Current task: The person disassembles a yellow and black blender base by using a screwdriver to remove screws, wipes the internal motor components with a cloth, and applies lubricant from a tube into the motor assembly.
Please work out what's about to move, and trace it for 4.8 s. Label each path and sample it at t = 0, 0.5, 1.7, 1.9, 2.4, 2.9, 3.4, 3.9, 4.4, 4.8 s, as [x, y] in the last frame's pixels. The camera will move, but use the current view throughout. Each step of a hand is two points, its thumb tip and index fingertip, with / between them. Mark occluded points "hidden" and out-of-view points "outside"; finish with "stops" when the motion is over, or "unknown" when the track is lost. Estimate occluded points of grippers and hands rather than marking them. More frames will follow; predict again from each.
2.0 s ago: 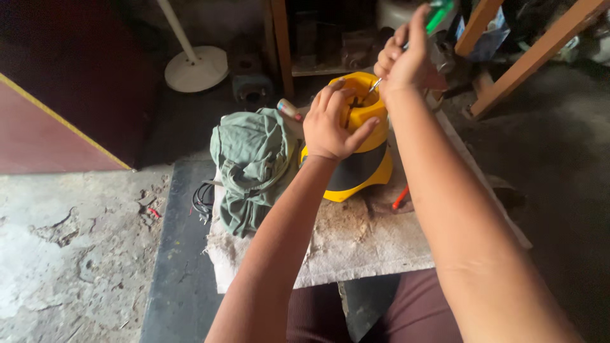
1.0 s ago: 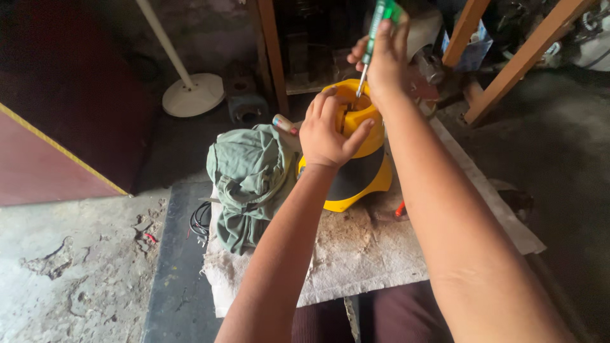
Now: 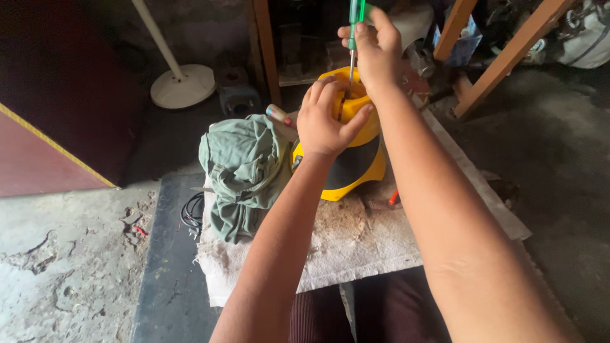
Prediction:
green-handled screwdriver: [355, 33] [362, 35] [352, 39] [359, 38] [384, 55] [398, 61] [419, 50] [384, 54] [386, 54] [369, 45]
yellow and black blender base: [347, 141] [350, 143] [350, 143] [352, 145] [354, 151] [357, 149] [358, 149] [356, 152] [355, 150] [352, 146]
left hand: [367, 104]/[345, 84] [359, 86]/[354, 81] [352, 78]/[354, 69] [349, 80]/[354, 69] [359, 112]/[367, 73] [363, 122]/[363, 86] [364, 123]/[365, 89] [356, 108]/[361, 89] [354, 107]/[361, 87] [350, 93]/[357, 79]
right hand: [355, 24]/[356, 11] [340, 33]/[351, 38] [343, 45]/[351, 39] [343, 42]/[355, 41] [383, 73]/[382, 58] [390, 76]/[395, 58] [411, 64]/[420, 43] [382, 67]/[379, 45] [373, 67]/[384, 49] [345, 52]/[376, 21]

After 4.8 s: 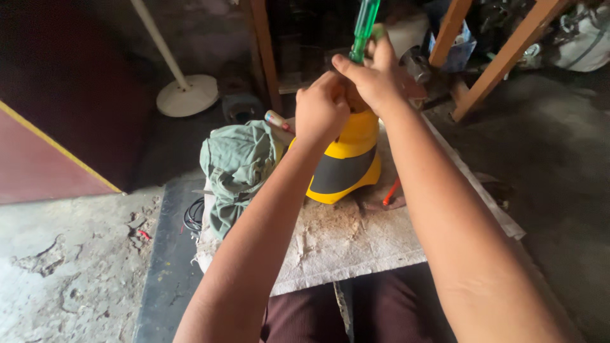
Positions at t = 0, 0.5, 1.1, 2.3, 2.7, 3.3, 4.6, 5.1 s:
green-handled screwdriver: [358, 51] [343, 53] [336, 52] [337, 53] [343, 54] [330, 54] stops
left hand: [341, 96]/[347, 83] [338, 89]/[339, 86] [334, 86]/[331, 80] [331, 85]/[329, 76] [335, 85]/[337, 77] [340, 85]/[332, 72] [332, 86]/[335, 81] [332, 85]/[332, 76]
right hand: [336, 58]/[365, 28] [338, 63]/[328, 43] [331, 65]/[333, 46] [325, 67]/[337, 49] [340, 65]/[339, 51] [328, 71]/[334, 50] [329, 64]/[327, 55] [324, 64]/[328, 59]

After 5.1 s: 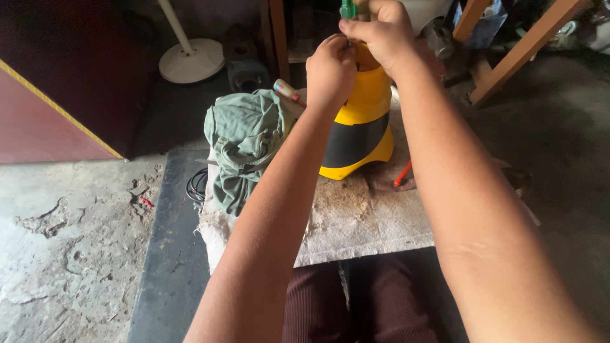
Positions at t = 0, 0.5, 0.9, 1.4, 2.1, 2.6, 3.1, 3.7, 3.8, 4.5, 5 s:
green-handled screwdriver: [348, 12] [345, 11] [344, 12] [355, 6] [380, 3] [398, 15] [386, 24] [422, 14] [398, 19] outside [384, 4]
left hand: [349, 49]/[350, 39] [349, 48]/[351, 41] [348, 48]/[350, 34] [351, 50]/[350, 41] [344, 57]/[345, 33] [342, 56]/[339, 38] [341, 55]/[338, 38] [340, 54]/[340, 36] [340, 54]/[341, 35] [343, 42]/[348, 36] [340, 39]/[330, 22]
right hand: [343, 23]/[347, 17] [348, 25]/[340, 17] [341, 33]/[343, 20] [345, 26]/[354, 13] [367, 3]/outside [385, 13]/[385, 11] [368, 34]/[376, 36] [407, 10]/[416, 8] [403, 3]/outside outside outside

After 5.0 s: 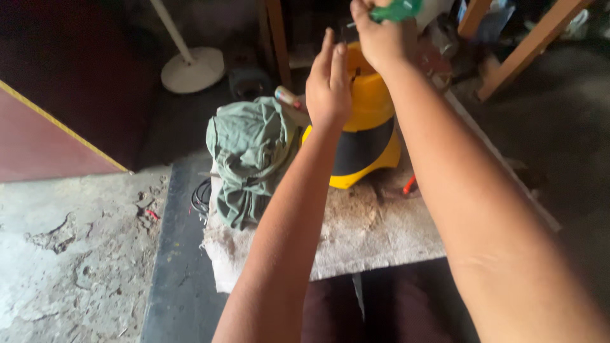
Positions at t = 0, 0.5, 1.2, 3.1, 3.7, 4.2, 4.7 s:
green-handled screwdriver: [383, 13] [359, 35] [356, 41] hidden [403, 19] [395, 26] [416, 20]
yellow and black blender base: [360, 122] [359, 126] [355, 123] [353, 119] [345, 118] stops
left hand: [339, 51]/[328, 34] [335, 61]/[329, 38] [333, 67]/[335, 46] [326, 63]/[318, 40] [322, 61]/[320, 44] stops
right hand: outside/[354, 2] [341, 38]/[348, 42] [341, 40]/[347, 46] unknown

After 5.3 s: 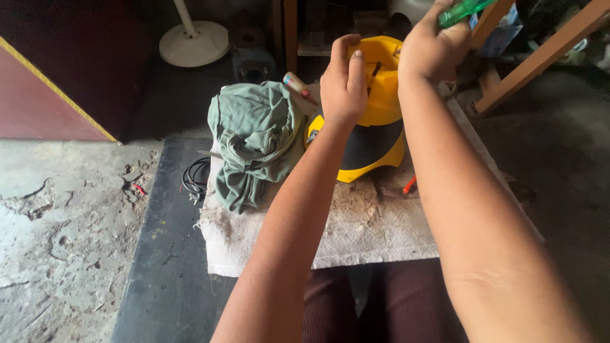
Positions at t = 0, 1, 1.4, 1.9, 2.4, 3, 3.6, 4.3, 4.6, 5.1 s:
green-handled screwdriver: [446, 19] [447, 19] [444, 17] [438, 13] outside outside outside outside outside outside
left hand: [357, 52]/[356, 37] [355, 52]/[356, 37] [354, 52]/[356, 36] [355, 53]/[356, 38] [356, 54]/[357, 40] [357, 55]/[360, 42] [359, 55]/[361, 41] [357, 57]/[369, 54] stops
right hand: outside/[436, 17] outside/[422, 20] outside/[418, 24] outside/[414, 19] [359, 4]/[370, 33] [372, 23]/[370, 27] [372, 26]/[367, 24] [384, 33]/[379, 28] [379, 35]/[385, 32] [399, 28]/[396, 21]

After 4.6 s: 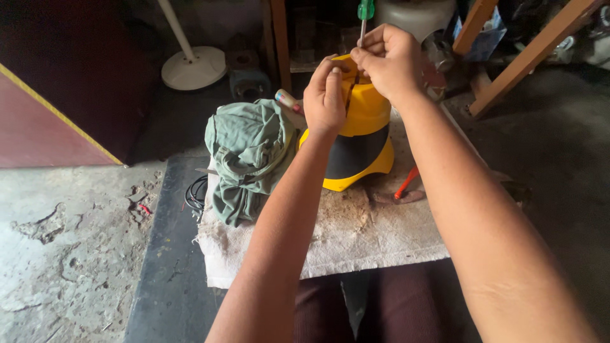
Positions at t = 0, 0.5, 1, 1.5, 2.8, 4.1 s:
green-handled screwdriver: [365, 16] [379, 5] [397, 127] stops
small lubricant bottle with red nozzle: [289, 100] [289, 100] [289, 100] [289, 100] [289, 100] [296, 59]
left hand: [334, 70]/[342, 66] [334, 69]/[343, 67] [335, 69]/[342, 63] [337, 70]/[345, 64] [335, 70]/[347, 63] [300, 70]/[294, 67]
right hand: [354, 49]/[359, 45] [372, 41]/[369, 35] [415, 141]/[420, 138] [374, 71]/[361, 60] [360, 77]/[356, 70] [353, 70]/[363, 71]

